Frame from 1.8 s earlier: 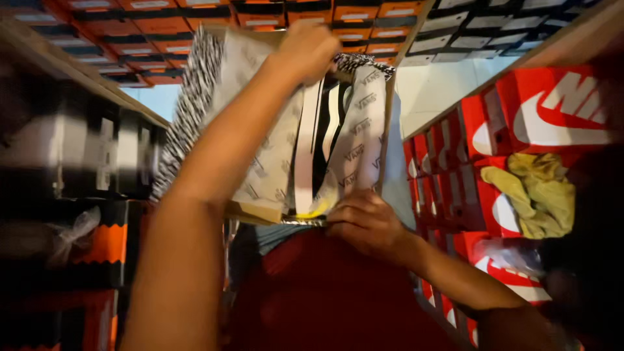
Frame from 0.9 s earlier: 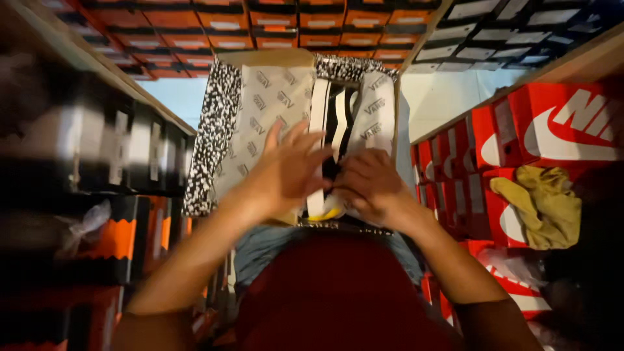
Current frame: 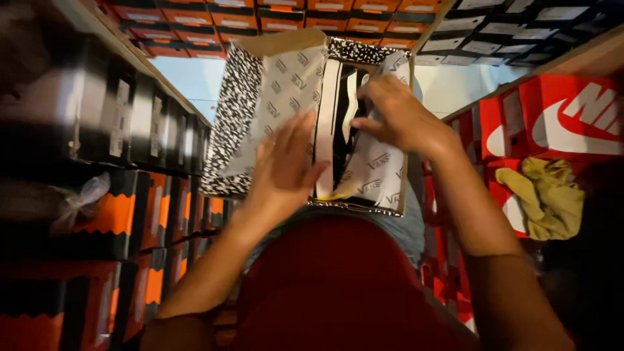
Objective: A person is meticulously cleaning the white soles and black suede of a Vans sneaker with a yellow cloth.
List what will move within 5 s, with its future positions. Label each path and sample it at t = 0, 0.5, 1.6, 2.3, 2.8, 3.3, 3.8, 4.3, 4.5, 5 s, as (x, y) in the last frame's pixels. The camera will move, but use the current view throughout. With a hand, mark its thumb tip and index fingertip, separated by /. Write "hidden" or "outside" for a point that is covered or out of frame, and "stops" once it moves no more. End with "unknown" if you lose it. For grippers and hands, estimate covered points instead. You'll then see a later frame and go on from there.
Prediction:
Vans-printed tissue paper: (380, 151) (390, 152) (410, 120) (473, 137) (515, 142) (422, 147) (412, 148) (431, 175) stops
left hand: (331, 172)/(315, 119) (348, 184)/(347, 141) (448, 215)/(454, 207) (398, 213)/(407, 215) (364, 183)/(366, 168) (358, 187)/(356, 177) (353, 191)/(352, 182) (358, 144)/(345, 145) (352, 151)/(350, 110) (357, 153)/(348, 112)
right hand: (357, 128)/(364, 104) (376, 129)/(388, 130) (468, 125)/(465, 128) (527, 122)/(543, 107) (411, 133)/(428, 90) (417, 97)/(417, 82) (407, 157)/(405, 148) (396, 47)/(398, 36) (362, 52)/(385, 44) (370, 77)/(381, 26)

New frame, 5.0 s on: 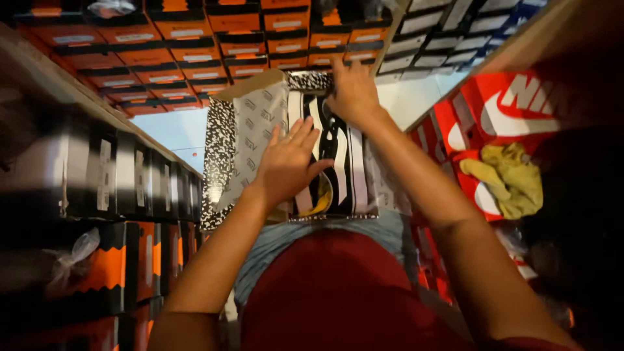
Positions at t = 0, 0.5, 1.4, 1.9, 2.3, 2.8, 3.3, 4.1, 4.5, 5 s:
black Vans sneaker: (346, 156) (370, 140) (363, 143) (365, 139) (368, 140) (421, 115) (513, 119) (533, 95) (537, 90) (541, 92)
bundle of yellow and colored shoelaces: (321, 203) (324, 204) (321, 207) (323, 206) (324, 205) (342, 175) (455, 117) (524, 87) (527, 90) (529, 96)
left hand: (333, 167)/(318, 133) (333, 169)/(318, 133) (328, 169)/(319, 135) (330, 169)/(319, 135) (331, 169)/(319, 134) (327, 166)/(318, 132) (323, 165)/(315, 131) (324, 161)/(314, 128) (320, 153)/(310, 123) (317, 155)/(305, 126)
right hand: (332, 100)/(333, 58) (356, 82)/(355, 69) (337, 113)/(354, 75) (342, 112)/(356, 72) (347, 116)/(362, 69) (460, 87)/(478, 39) outside/(613, 73) (606, 66)/(607, 58) (602, 71)/(614, 47) (562, 96)/(596, 63)

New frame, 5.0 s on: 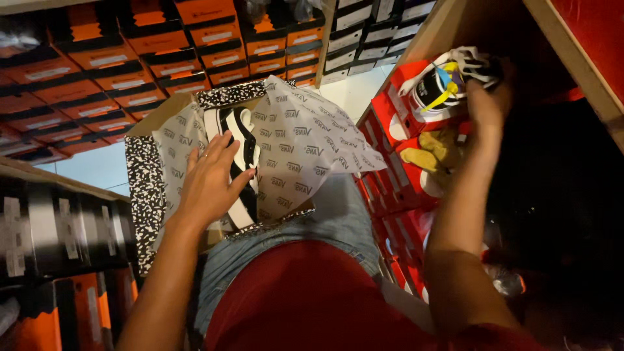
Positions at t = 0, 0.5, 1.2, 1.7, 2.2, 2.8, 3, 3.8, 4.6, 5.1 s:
black Vans sneaker: (453, 83) (464, 98) (306, 119) (243, 156) (248, 181) (259, 176) (256, 177) (257, 181) (242, 185) (244, 189)
bundle of yellow and colored shoelaces: (448, 86) (470, 126) (350, 189) (288, 227) (298, 239) (300, 240) (297, 238) (297, 234) (278, 228) (285, 230)
left hand: (254, 177)/(238, 148) (243, 179)/(233, 143) (267, 216)/(261, 179) (265, 207)/(269, 197) (190, 146)/(182, 127) (282, 197)/(284, 185) (282, 195)/(278, 177) (264, 216)/(260, 191) (242, 216)/(236, 201) (269, 217)/(227, 171)
right hand: (475, 83)/(496, 49) (508, 79)/(506, 61) (349, 114)/(352, 73) (285, 162)/(276, 126) (289, 177)/(275, 144) (291, 177)/(277, 146) (285, 179)/(275, 148) (286, 182)/(281, 160) (282, 191)/(263, 156) (278, 188)/(271, 172)

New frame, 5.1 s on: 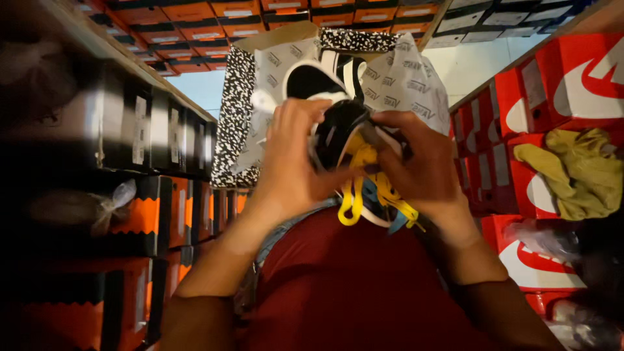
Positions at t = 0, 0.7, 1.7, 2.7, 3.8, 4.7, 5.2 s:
black Vans sneaker: (341, 132) (372, 118) (378, 135) (380, 133) (380, 133) (381, 141) (377, 144)
bundle of yellow and colored shoelaces: (371, 185) (366, 186) (383, 155) (380, 143) (390, 143) hidden hidden
left hand: (358, 168)/(330, 108) (380, 128)/(387, 92) (393, 119)/(395, 94) (391, 114)/(398, 91) (394, 113)/(398, 94) (388, 175)/(398, 155) (401, 179)/(411, 154)
right hand: (375, 140)/(373, 121) (406, 214)/(381, 159) (407, 223)/(386, 206) (401, 193)/(370, 167) (414, 196)/(407, 190) (421, 145)/(404, 120) (426, 141)/(411, 113)

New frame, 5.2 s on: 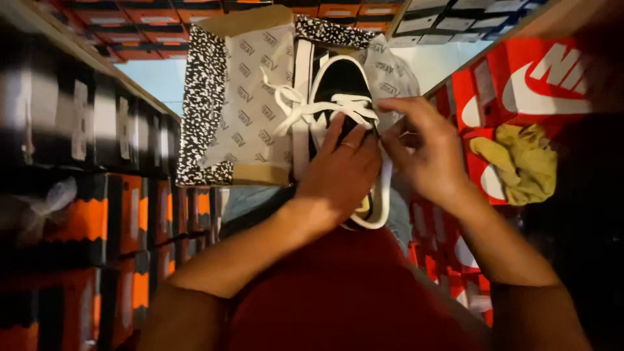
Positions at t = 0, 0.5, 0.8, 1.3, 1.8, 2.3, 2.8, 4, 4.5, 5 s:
black Vans sneaker: (351, 137) (354, 132) (352, 133) (355, 136) (357, 138) (358, 132) (354, 132) (351, 134) (348, 137) (383, 100)
left hand: (374, 171)/(384, 146) (369, 184)/(321, 122) (350, 175)/(333, 127) (339, 183)/(334, 136) (337, 183)/(351, 127) (336, 189)/(342, 140) (345, 187)/(353, 137) (348, 189)/(345, 123) (323, 177)/(327, 111) (354, 187)/(313, 110)
right hand: (398, 133)/(384, 105) (373, 138)/(378, 96) (364, 161)/(357, 130) (401, 139)/(390, 135) (316, 115)/(316, 75) (326, 89)/(320, 85) (366, 213)/(349, 203) (386, 257)/(355, 218) (389, 147)/(408, 83) (401, 163)/(437, 73)

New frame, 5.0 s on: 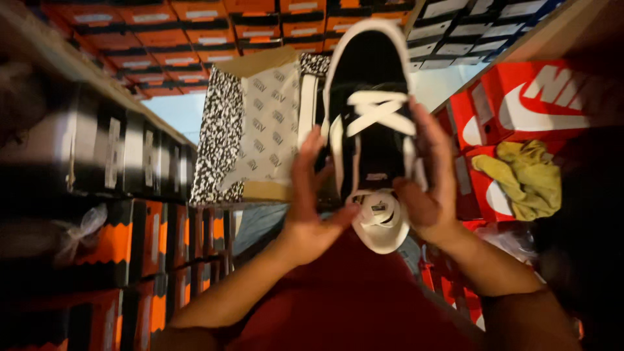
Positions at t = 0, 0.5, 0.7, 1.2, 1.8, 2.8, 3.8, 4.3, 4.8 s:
black Vans sneaker: (372, 135) (516, 117) (561, 102) (588, 88) (557, 80) (557, 70) stops
black Vans sneaker: (312, 112) (312, 112) (312, 112) (312, 112) (312, 112) (311, 136) (342, 132) (378, 122) (336, 128)
left hand: (355, 211)/(314, 144) (283, 167)/(286, 149) (280, 157)/(284, 140) (329, 156)/(334, 140) (291, 168)/(297, 155) (282, 182)/(281, 166) (311, 200)/(312, 182) (308, 198)/(308, 178) (346, 216)/(293, 107)
right hand: (397, 188)/(420, 109) (562, 138)/(556, 137) (599, 127)/(607, 112) outside (601, 45)/outside (318, 113)/(329, 89) (367, 100)/(374, 92) (378, 99)/(377, 99) (388, 125)/(373, 133)

